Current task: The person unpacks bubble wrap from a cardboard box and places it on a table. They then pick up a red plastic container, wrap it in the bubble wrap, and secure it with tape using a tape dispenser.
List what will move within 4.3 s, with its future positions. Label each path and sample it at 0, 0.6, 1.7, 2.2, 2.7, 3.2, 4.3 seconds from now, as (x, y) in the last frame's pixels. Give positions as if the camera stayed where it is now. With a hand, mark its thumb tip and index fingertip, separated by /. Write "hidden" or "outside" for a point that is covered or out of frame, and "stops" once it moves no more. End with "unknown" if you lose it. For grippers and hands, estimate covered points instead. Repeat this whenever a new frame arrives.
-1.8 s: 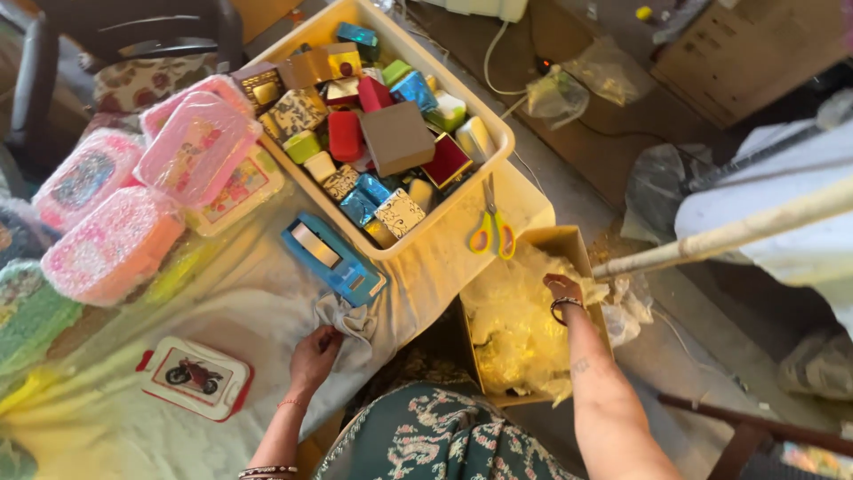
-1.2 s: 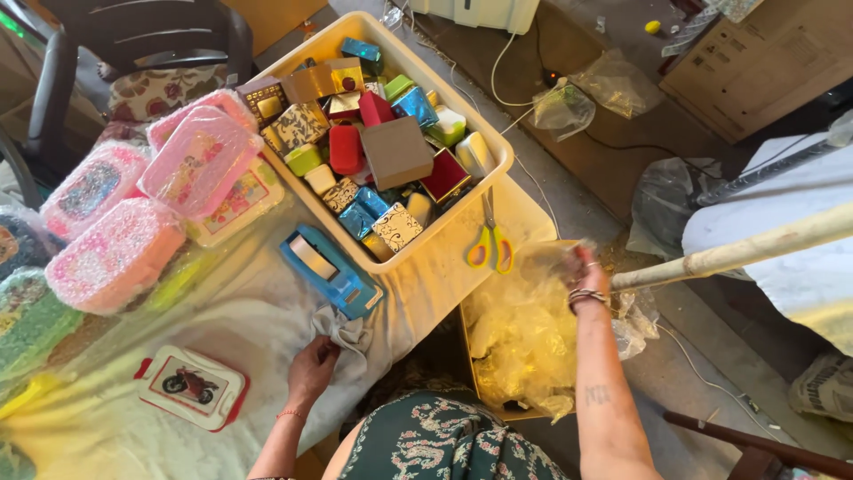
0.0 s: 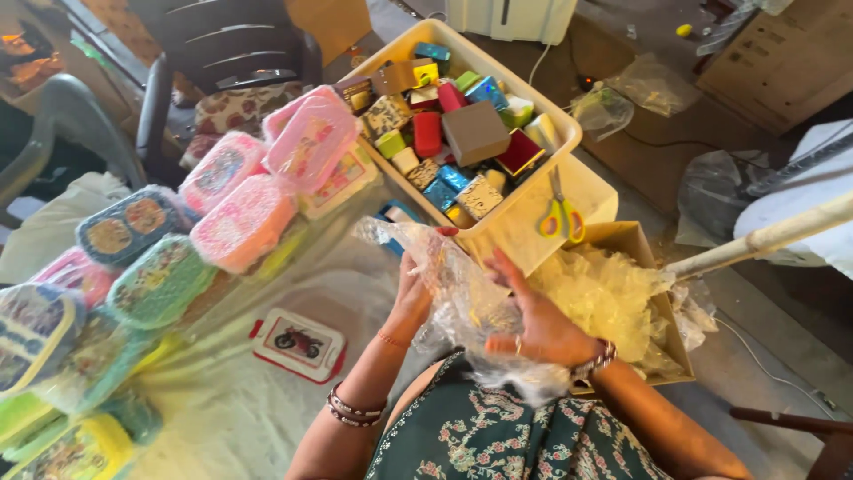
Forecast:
clear bubble wrap sheet: (467, 300) (400, 295) (371, 278) (302, 350) (277, 349) (282, 335) (58, 391)
left hand: (437, 240)/(452, 234) (319, 269)/(320, 265) (313, 327)/(312, 315) (280, 350)/(285, 328) (243, 323)/(240, 309) (167, 310)/(176, 301) outside
right hand: (486, 351)/(497, 248) (482, 272)/(479, 272) (434, 227)/(417, 225) (319, 318)/(314, 272) (312, 335)/(323, 326) (378, 286)/(381, 287) (370, 357)/(352, 333)

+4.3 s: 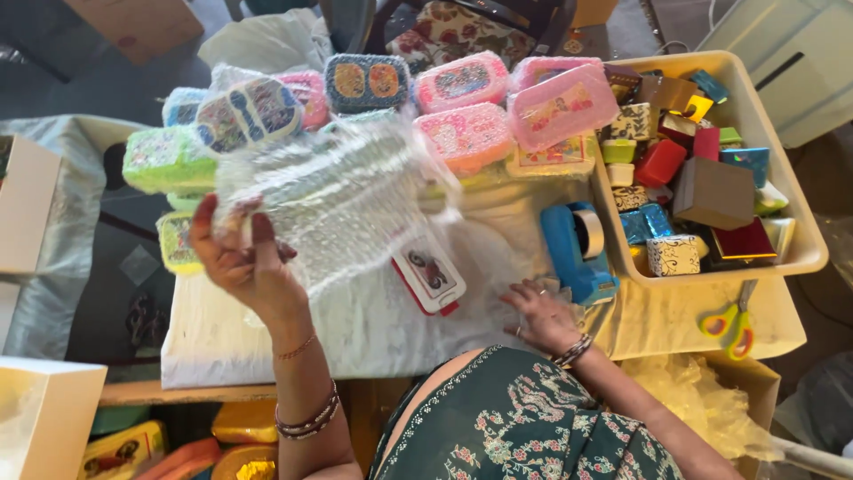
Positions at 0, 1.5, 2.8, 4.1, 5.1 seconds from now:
clear bubble wrap sheet: (340, 200) (393, 285) (393, 298) (399, 295) (417, 281)
red plastic container with white motorcycle lid: (428, 272) (428, 272) (505, 253) (508, 255) (495, 250)
left hand: (261, 215)/(210, 200) (388, 296)/(394, 268) (451, 327)/(439, 281) (452, 343)/(445, 299) (455, 344)/(453, 296)
right hand: (507, 326)/(504, 296) (445, 286)/(440, 268) (495, 286)/(492, 267) (513, 298)/(511, 258) (513, 284)/(518, 241)

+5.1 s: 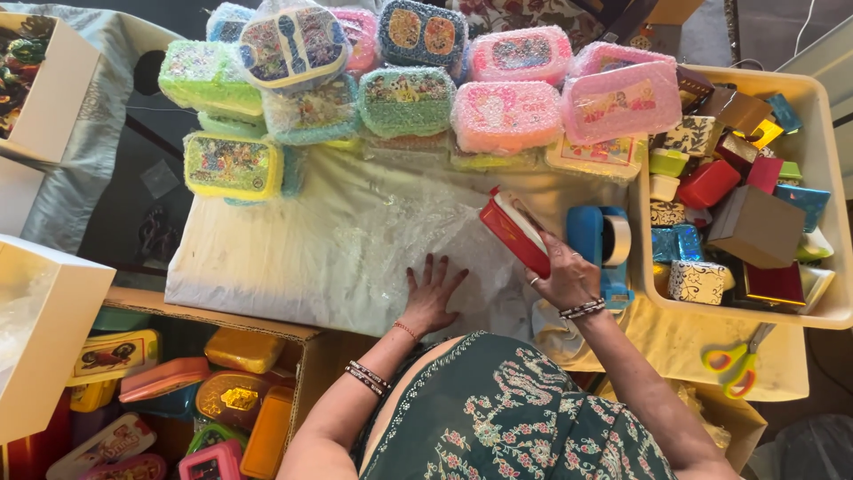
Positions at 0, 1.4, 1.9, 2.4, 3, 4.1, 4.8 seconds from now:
clear bubble wrap sheet: (440, 247) (394, 238) (394, 238) (394, 238) (394, 238) (403, 212) (455, 257)
red plastic container with white motorcycle lid: (520, 233) (562, 227) (501, 248) (502, 249) (500, 250) (544, 243) (510, 239)
left hand: (456, 319)/(465, 271) (492, 254)/(481, 219) (508, 271)/(504, 231) (508, 272)/(499, 227) (503, 272)/(498, 231) (401, 271)/(403, 261) (482, 302)/(485, 297)
right hand: (530, 272)/(544, 230) (564, 272)/(597, 231) (508, 279)/(521, 231) (506, 282)/(517, 235) (508, 285)/(515, 237) (571, 275)/(572, 248) (538, 251)/(523, 246)

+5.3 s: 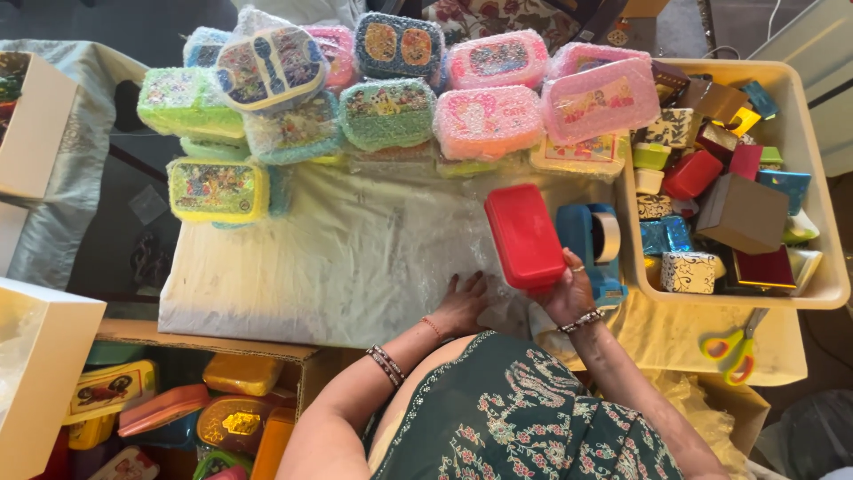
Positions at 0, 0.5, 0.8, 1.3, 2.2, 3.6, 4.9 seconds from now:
red plastic container with white motorcycle lid: (524, 237) (496, 247) (495, 252) (503, 241) (508, 254) (474, 261) (476, 268)
left hand: (490, 334)/(498, 297) (486, 315)/(489, 296) (458, 298)/(465, 276) (451, 304)/(447, 271) (424, 241)/(403, 221) (470, 293)/(470, 287) (433, 234)/(397, 211)
right hand: (568, 249)/(538, 243) (526, 258)/(508, 255) (511, 267)/(514, 257) (527, 258)/(519, 253) (536, 264)/(525, 256) (507, 264)/(509, 246) (530, 275)/(526, 255)

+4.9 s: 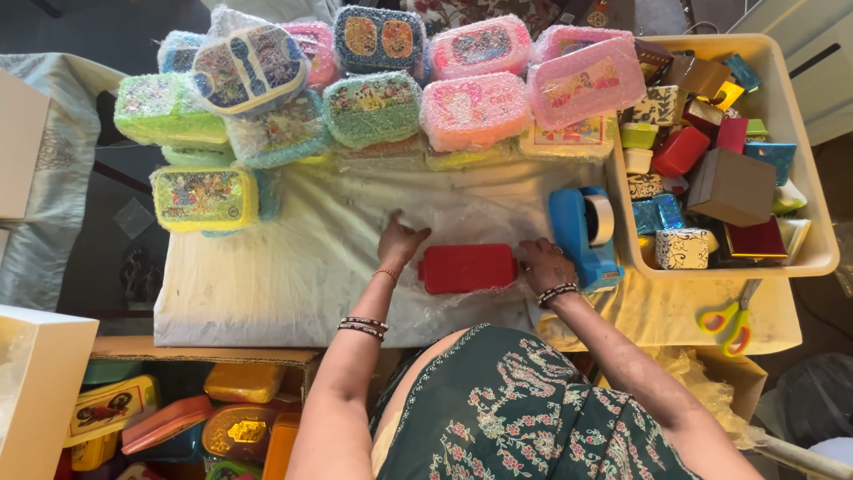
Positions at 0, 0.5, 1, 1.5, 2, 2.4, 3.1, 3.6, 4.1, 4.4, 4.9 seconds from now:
clear bubble wrap sheet: (464, 243) (467, 239) (469, 235) (474, 232) (473, 237) (474, 246) (479, 225) (479, 221) (472, 216) (472, 215) (473, 222)
red plastic container with white motorcycle lid: (468, 268) (468, 268) (476, 246) (474, 246) (463, 252) (466, 235) (477, 231) (477, 229) (470, 227) (474, 226) (479, 227)
left hand: (425, 228)/(388, 207) (404, 220)/(380, 196) (477, 278)/(481, 230) (478, 276)/(480, 229) (478, 314)/(475, 281) (457, 313)/(472, 303) (468, 239)/(465, 238) (472, 269)/(485, 262) (421, 230)/(420, 209) (475, 253)/(475, 230) (465, 251)/(481, 220)
right hand: (525, 264)/(520, 245) (544, 230)/(545, 220) (530, 230)/(524, 222) (516, 219)/(515, 204) (488, 277)/(472, 232) (489, 261)/(476, 218) (496, 269)/(500, 232) (519, 224)/(522, 211) (507, 242)/(488, 226) (508, 245)/(488, 224) (500, 234)/(498, 196)

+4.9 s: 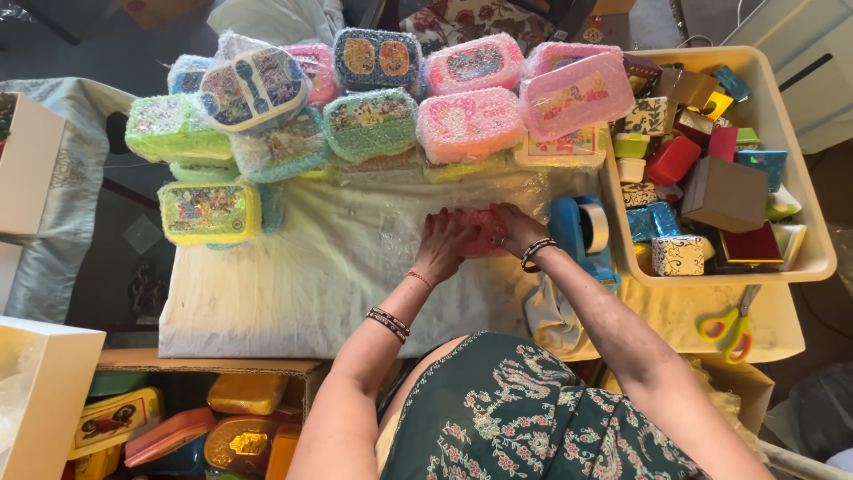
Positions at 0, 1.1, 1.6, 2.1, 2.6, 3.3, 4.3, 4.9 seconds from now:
clear bubble wrap sheet: (469, 229) (462, 248) (467, 247) (474, 241) (476, 242) (472, 259) stops
red plastic container with white motorcycle lid: (475, 233) (474, 256) (473, 256) (479, 251) (475, 250) (471, 254) stops
left hand: (462, 258)/(477, 227) (470, 275)/(473, 244) (471, 278)/(466, 214) (470, 271)/(468, 232) (466, 274)/(455, 224) (446, 332)/(437, 329) (446, 273)/(428, 249) (444, 272)/(419, 242)
right hand: (496, 240)/(492, 203) (472, 228)/(472, 225) (482, 248)/(472, 239) (495, 240)/(489, 231) (510, 254)/(520, 228) (514, 253)/(524, 241) (500, 257)/(521, 246) (501, 256)/(514, 245)

